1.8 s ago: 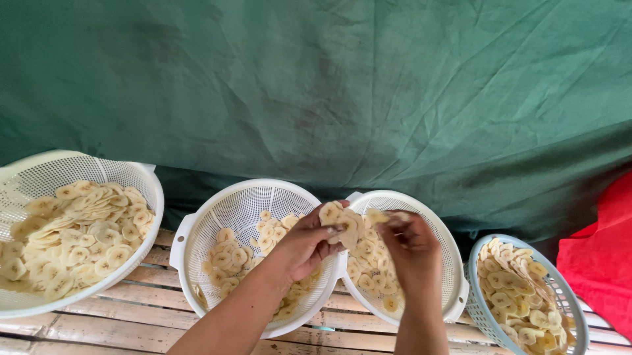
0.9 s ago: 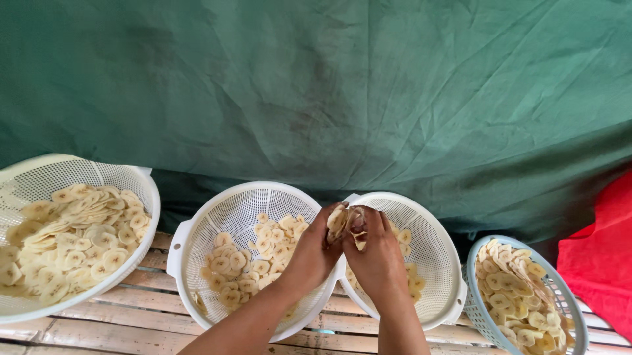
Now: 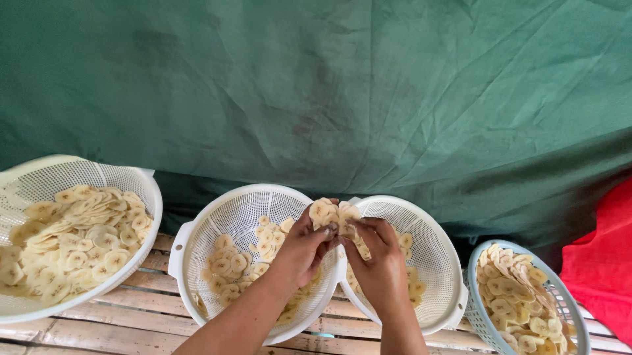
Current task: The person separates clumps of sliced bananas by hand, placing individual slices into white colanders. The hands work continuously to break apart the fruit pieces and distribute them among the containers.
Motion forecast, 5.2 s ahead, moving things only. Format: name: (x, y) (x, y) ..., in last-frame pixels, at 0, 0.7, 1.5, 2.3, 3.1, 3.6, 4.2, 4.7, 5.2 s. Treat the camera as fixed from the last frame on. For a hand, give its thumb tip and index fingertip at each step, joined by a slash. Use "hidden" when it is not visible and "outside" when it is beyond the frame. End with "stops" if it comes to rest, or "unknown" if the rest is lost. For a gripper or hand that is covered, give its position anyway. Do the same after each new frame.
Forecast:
clump of banana slices: (333, 215) (326, 213) (331, 220) (329, 218) (331, 220) (338, 232) (346, 235) (331, 215) (328, 213)
left hand: (331, 228)/(336, 204) (330, 218)/(332, 207) (334, 225)/(336, 218) (335, 223)/(337, 216) (348, 229)/(343, 217) (357, 248)/(351, 230) (343, 248)/(355, 230) (333, 222)/(340, 213) (336, 221)/(339, 210)
right hand: (345, 240)/(351, 223) (380, 223)/(379, 211) (377, 226)/(378, 221) (389, 224)/(390, 215) (365, 238)/(364, 228) (363, 235)/(362, 226) (352, 238)/(353, 224) (402, 230)/(408, 206) (349, 239)/(350, 221)

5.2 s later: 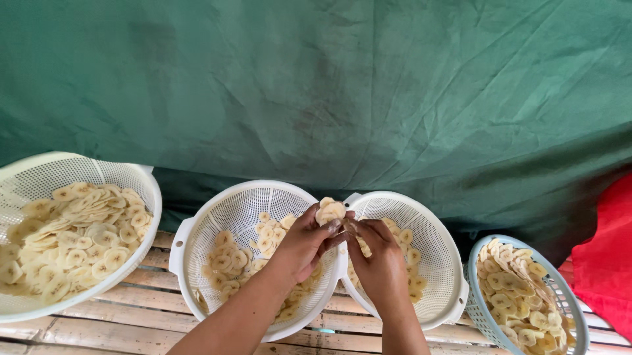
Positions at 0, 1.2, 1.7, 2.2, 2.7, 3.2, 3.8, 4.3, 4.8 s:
clump of banana slices: (330, 211) (332, 220) (343, 228) (339, 219) (335, 224) (335, 226) (334, 218) (342, 218) (349, 218)
left hand: (337, 220)/(341, 208) (345, 234)/(336, 213) (350, 243)/(353, 221) (343, 229)/(349, 214) (348, 232)/(351, 217) (350, 236)/(350, 220) (340, 217)/(346, 205) (337, 219)/(349, 206) (337, 222)/(352, 210)
right hand: (350, 238)/(351, 220) (381, 227)/(390, 217) (358, 232)/(362, 223) (390, 219)/(388, 212) (371, 225)/(372, 208) (379, 232)/(379, 227) (383, 224)/(382, 216) (354, 242)/(353, 222) (381, 225)/(378, 218)

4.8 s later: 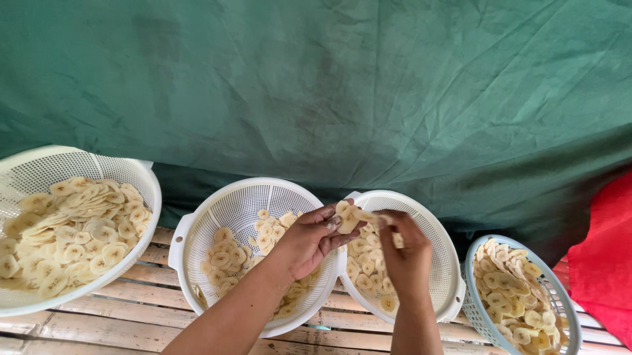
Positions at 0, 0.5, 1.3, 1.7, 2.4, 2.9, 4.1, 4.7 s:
clump of banana slices: (348, 216) (349, 217) (331, 209) (340, 212) (351, 221) (351, 220) hidden hidden
left hand: (336, 220)/(351, 208) (348, 231)/(355, 200) (323, 211)/(337, 200) (327, 218)/(341, 201) (342, 230)/(352, 210) (342, 223)/(343, 210) (282, 227)/(273, 223) (292, 229)/(283, 212)
right hand: (380, 223)/(376, 216) (353, 229)/(358, 211) (392, 221)/(392, 207) (336, 229)/(344, 212) (358, 225)/(361, 210) (412, 211)/(417, 205) (401, 214)/(400, 207) (390, 214)/(387, 210)

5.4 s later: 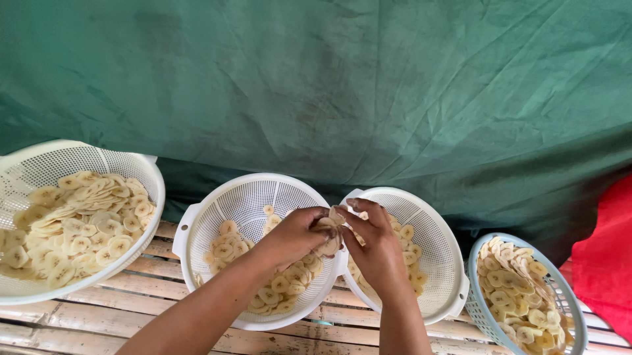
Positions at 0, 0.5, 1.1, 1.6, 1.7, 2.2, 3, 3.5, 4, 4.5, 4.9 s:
clump of banana slices: (328, 235) (337, 237) (335, 240) (335, 244) (334, 245) (332, 236) (343, 245) (340, 245) (333, 240) (337, 240) (342, 227)
left hand: (332, 233)/(339, 223) (336, 242)/(340, 225) (341, 233)/(345, 230) (342, 228)/(347, 233) (339, 225)/(345, 229) (335, 217)/(340, 225) (335, 250)/(350, 215) (331, 250)/(351, 221) (330, 220)/(339, 226) (344, 223)/(350, 226) (333, 233)/(346, 199)
right hand: (342, 230)/(339, 210) (350, 227)/(348, 212) (365, 226)/(360, 210) (357, 230)/(360, 221) (355, 234)/(359, 226) (395, 221)/(393, 206) (360, 230)/(361, 220) (358, 229)/(354, 227) (354, 226)/(352, 217) (366, 224)/(366, 215) (378, 223)/(378, 208)

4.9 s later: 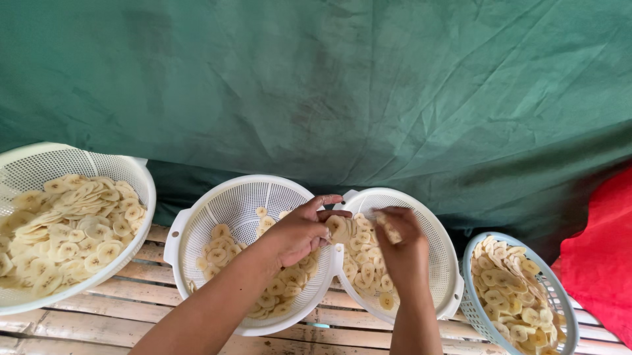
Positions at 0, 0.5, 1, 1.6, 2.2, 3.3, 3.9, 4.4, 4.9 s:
clump of banana slices: (339, 229) (342, 242) (342, 224) (349, 224) (340, 226) (343, 222) (341, 225) (340, 219) (338, 218)
left hand: (330, 234)/(342, 201) (328, 249)/(347, 207) (332, 233)/(343, 197) (334, 230)/(347, 215) (332, 214)/(346, 207) (332, 210)/(347, 204) (335, 213)/(350, 207) (326, 210)/(345, 205) (326, 213)/(342, 203)
right hand: (374, 224)/(375, 209) (347, 244)/(347, 227) (370, 224)/(365, 215) (362, 223)/(363, 213) (387, 220)/(390, 214) (371, 230)/(374, 212) (347, 237)/(349, 220) (399, 217)/(400, 211) (341, 220)/(341, 211)

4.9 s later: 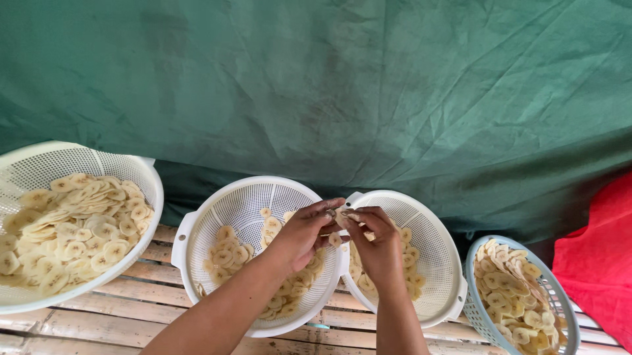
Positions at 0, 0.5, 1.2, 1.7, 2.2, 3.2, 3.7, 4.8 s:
clump of banana slices: hidden hidden hidden hidden (307, 232) (319, 222) (326, 221) (330, 221)
left hand: (329, 214)/(345, 204) (338, 217)/(346, 208) (343, 181)/(359, 185) (300, 209)/(289, 208) (316, 238)/(306, 224) (316, 217)/(319, 214) (326, 223)/(325, 213) (331, 228)/(331, 209)
right hand: (345, 222)/(344, 212) (361, 227)/(367, 221) (354, 241)/(352, 227) (408, 225)/(414, 213) (339, 234)/(338, 225) (328, 236)/(333, 221) (346, 229)/(342, 220) (364, 229)/(364, 223)

